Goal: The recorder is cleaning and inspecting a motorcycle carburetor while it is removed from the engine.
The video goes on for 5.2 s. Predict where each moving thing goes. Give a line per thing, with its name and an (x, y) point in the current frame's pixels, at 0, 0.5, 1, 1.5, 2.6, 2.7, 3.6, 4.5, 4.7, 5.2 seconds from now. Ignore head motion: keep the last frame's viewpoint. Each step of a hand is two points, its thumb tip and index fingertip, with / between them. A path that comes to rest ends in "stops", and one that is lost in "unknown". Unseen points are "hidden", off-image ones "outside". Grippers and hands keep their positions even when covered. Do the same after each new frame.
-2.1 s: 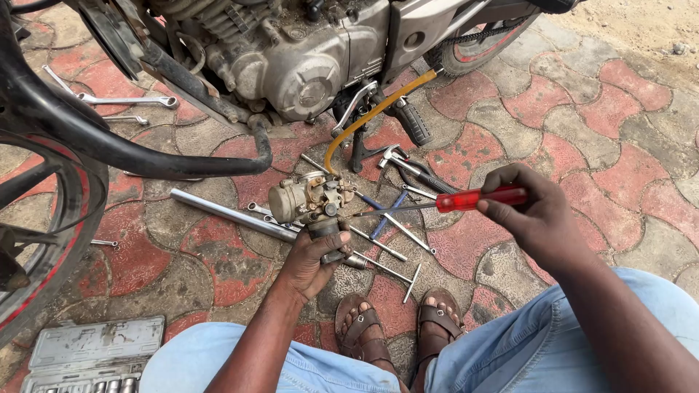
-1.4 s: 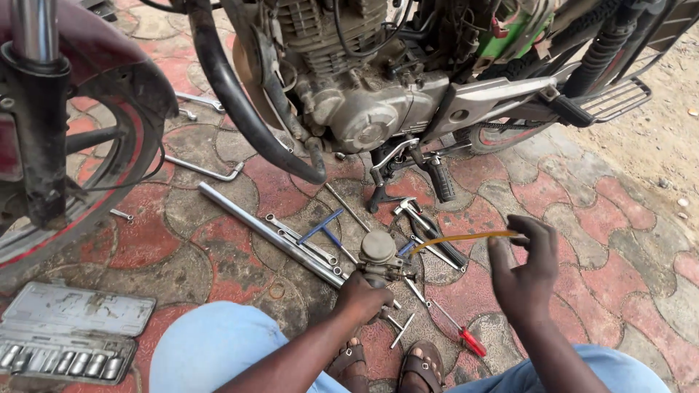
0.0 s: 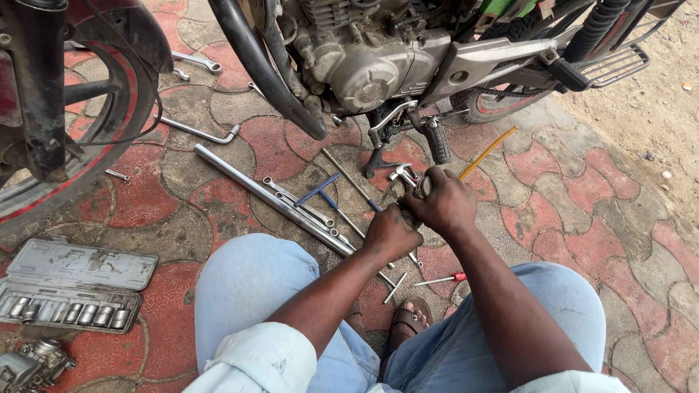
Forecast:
dirty carburetor with round cap: (422, 191) (418, 190) (475, 174) (464, 213) (451, 206) (444, 206) (389, 242) (388, 277) (364, 270) (372, 252)
yellow fuel hose: (486, 153) (504, 165) (534, 179) (566, 194) (550, 193) (534, 194) (501, 199) (485, 196) (516, 284) (417, 266)
black rubber intake boot with clamp: (410, 216) (406, 211) (421, 258) (323, 197) (375, 210) hidden hidden (363, 210) stops
left hand: (414, 238)/(399, 217) (411, 232)/(393, 210) (405, 275)/(403, 264) (345, 206)/(322, 199) (388, 228)/(377, 202) (404, 203)/(385, 200) (363, 203)/(386, 214) (371, 247)/(371, 254) (352, 229)/(351, 242) (352, 207)/(371, 232)
right hand: (407, 193)/(429, 187) (408, 188)/(432, 177) (496, 151)/(502, 155) (456, 205)/(479, 202) (433, 219)/(463, 192) (427, 222)/(455, 189) (427, 228)/(424, 206) (432, 255)/(427, 248) (461, 217)/(462, 224) (439, 211)/(425, 201)

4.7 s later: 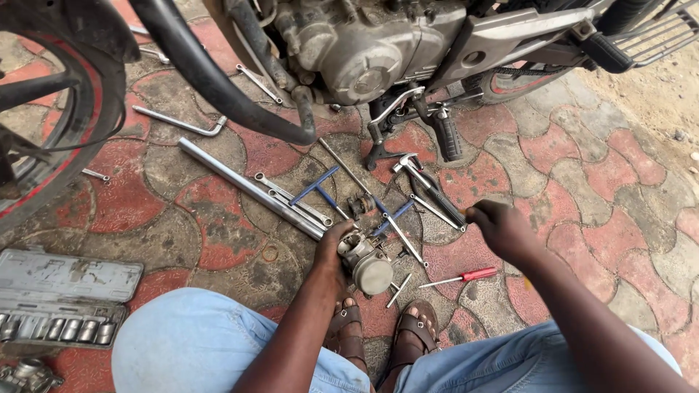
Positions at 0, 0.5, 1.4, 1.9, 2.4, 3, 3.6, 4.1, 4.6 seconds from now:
dirty carburetor with round cap: (366, 264) (374, 248) (379, 213) (379, 211) (378, 210) (252, 195) (330, 188) (335, 185) (338, 183)
yellow fuel hose: (526, 283) (413, 255) stops
left hand: (352, 222)/(351, 234) (353, 202)/(373, 226) (365, 192)/(385, 195) (355, 192)/(386, 198) (384, 195)/(380, 195) (255, 179)/(235, 176) (355, 187)/(320, 185) (358, 189)/(317, 191) (331, 170)/(324, 157)
right hand: (469, 210)/(469, 217) (448, 207)/(431, 195) (443, 204)/(425, 191) (417, 232)/(418, 223) (442, 210)/(448, 195) (420, 279)/(423, 275) (407, 273)/(407, 269) unknown

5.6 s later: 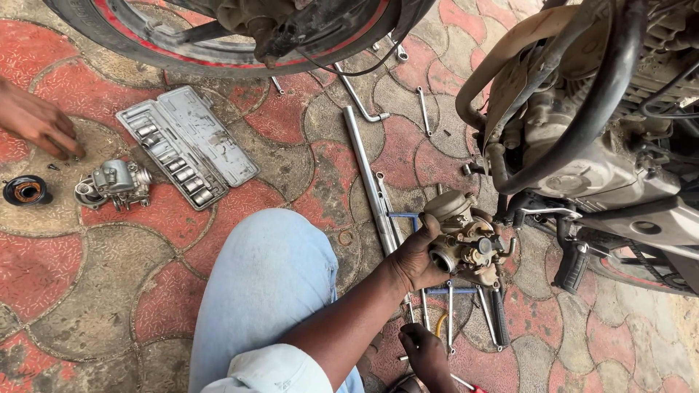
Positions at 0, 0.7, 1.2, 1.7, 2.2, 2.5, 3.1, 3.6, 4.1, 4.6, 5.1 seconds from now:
dirty carburetor with round cap: (464, 238) (459, 229) (445, 226) (462, 242) (459, 234) (451, 207) (441, 197) (467, 221) (464, 225) (463, 224) (459, 211)
small silver T-handle socket wrench: (411, 312) (411, 312) (411, 312) (411, 312) (411, 312) (411, 312) (411, 312) (427, 307) (497, 350) (439, 357) (469, 364)
left hand: (426, 221)/(481, 221) (453, 224)/(466, 208) (471, 243)/(433, 215) (481, 247)/(475, 226) (471, 223)/(467, 211) (431, 183)/(440, 179) (432, 182)/(429, 172) (460, 195)/(453, 191) (459, 202)/(458, 202) (461, 202)/(452, 199) (456, 188)/(450, 188)
right hand: (402, 335)/(406, 331) (407, 334)/(408, 330) (406, 335)/(408, 329) (408, 338)/(410, 331) (407, 343)/(409, 341) (471, 379)/(474, 384) (427, 344)/(428, 343) (432, 339)/(434, 339) (537, 358)/(538, 371) (478, 366)/(486, 360) (482, 344)/(481, 327)

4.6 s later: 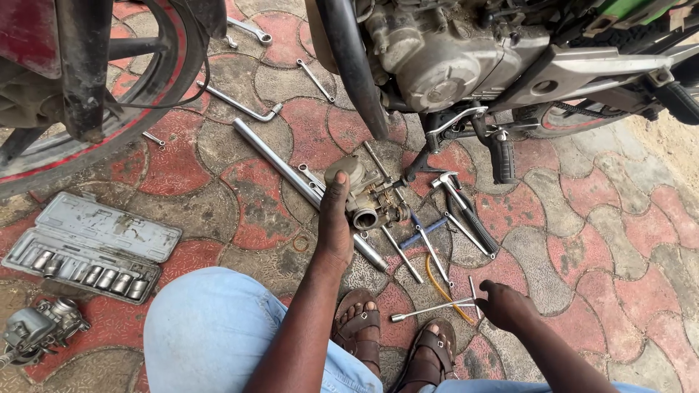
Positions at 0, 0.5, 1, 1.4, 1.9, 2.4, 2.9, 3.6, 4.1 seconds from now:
dirty carburetor with round cap: (364, 194) (347, 188) (265, 273) (326, 323) (384, 241) (313, 198) (309, 180) (262, 206) (230, 214)
small silver T-handle socket wrench: (435, 308) (453, 307) stops
steel open-end spanner: hidden hidden hidden hidden hidden outside outside (167, 283) (207, 288)
left hand: (339, 182)/(350, 172) (319, 176)/(335, 167) (153, 281)/(204, 171) (334, 380)/(309, 202) (420, 197)/(417, 195) (276, 157)/(330, 177) (308, 171)/(329, 199) (229, 180)/(281, 175) (224, 200)/(242, 182)
right hand: (472, 297)/(480, 286) (454, 284)/(450, 266) (414, 287)/(408, 257) (426, 322)/(413, 286) (451, 326)/(440, 284) (294, 282)/(292, 278) (184, 335)/(178, 318) (246, 311)/(245, 296) (395, 227)/(394, 218)

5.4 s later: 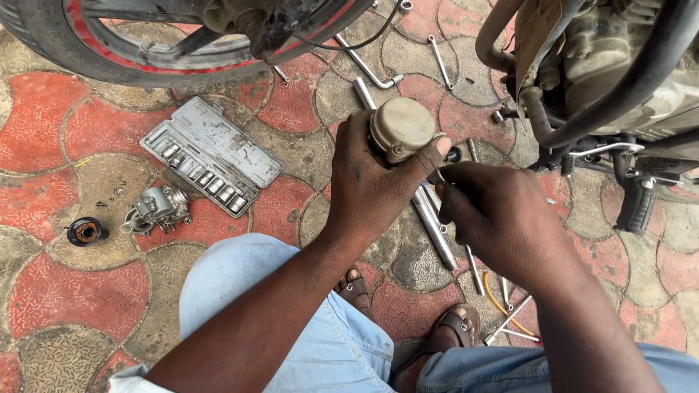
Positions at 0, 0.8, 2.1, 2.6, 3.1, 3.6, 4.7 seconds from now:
dirty carburetor with round cap: (404, 135) (402, 118) (407, 135) (395, 142) (415, 137) (392, 148) (429, 190)
steel open-end spanner: (439, 178) (446, 177) (449, 187) (429, 178) (451, 186) (435, 192) (397, 308)
left hand: (441, 148)/(394, 124) (443, 131)/(399, 98) (438, 150)/(412, 119) (408, 120)/(402, 116) (451, 154)/(414, 119) (408, 123)/(396, 121) (412, 126)/(425, 148)
right hand: (446, 183)/(441, 177) (429, 189)/(422, 194) (463, 209)/(456, 183) (421, 216)/(429, 192) (464, 205)/(461, 179) (444, 218)/(452, 199) (441, 264)/(443, 259)

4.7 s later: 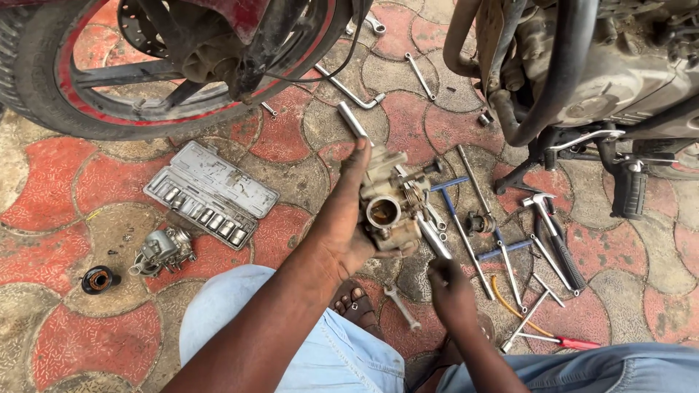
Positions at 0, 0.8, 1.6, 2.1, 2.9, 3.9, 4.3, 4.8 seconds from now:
dirty carburetor with round cap: (390, 202) (420, 255) (421, 250) (431, 237) (438, 235) (442, 244) (450, 242) (454, 243)
left hand: (357, 144)/(387, 161) (421, 208)/(432, 241) (427, 207)/(430, 224) (420, 201)/(438, 215) (419, 207)/(448, 213) (432, 215)/(463, 210) (440, 215)/(464, 222) (445, 215)/(472, 223)
right hand: (430, 272)/(432, 267) (449, 258)/(443, 235) (448, 258)/(446, 232) (455, 249)/(459, 223) (456, 257)/(462, 235) (482, 238)/(488, 224) (483, 238)/(491, 225) (491, 250)/(495, 235)

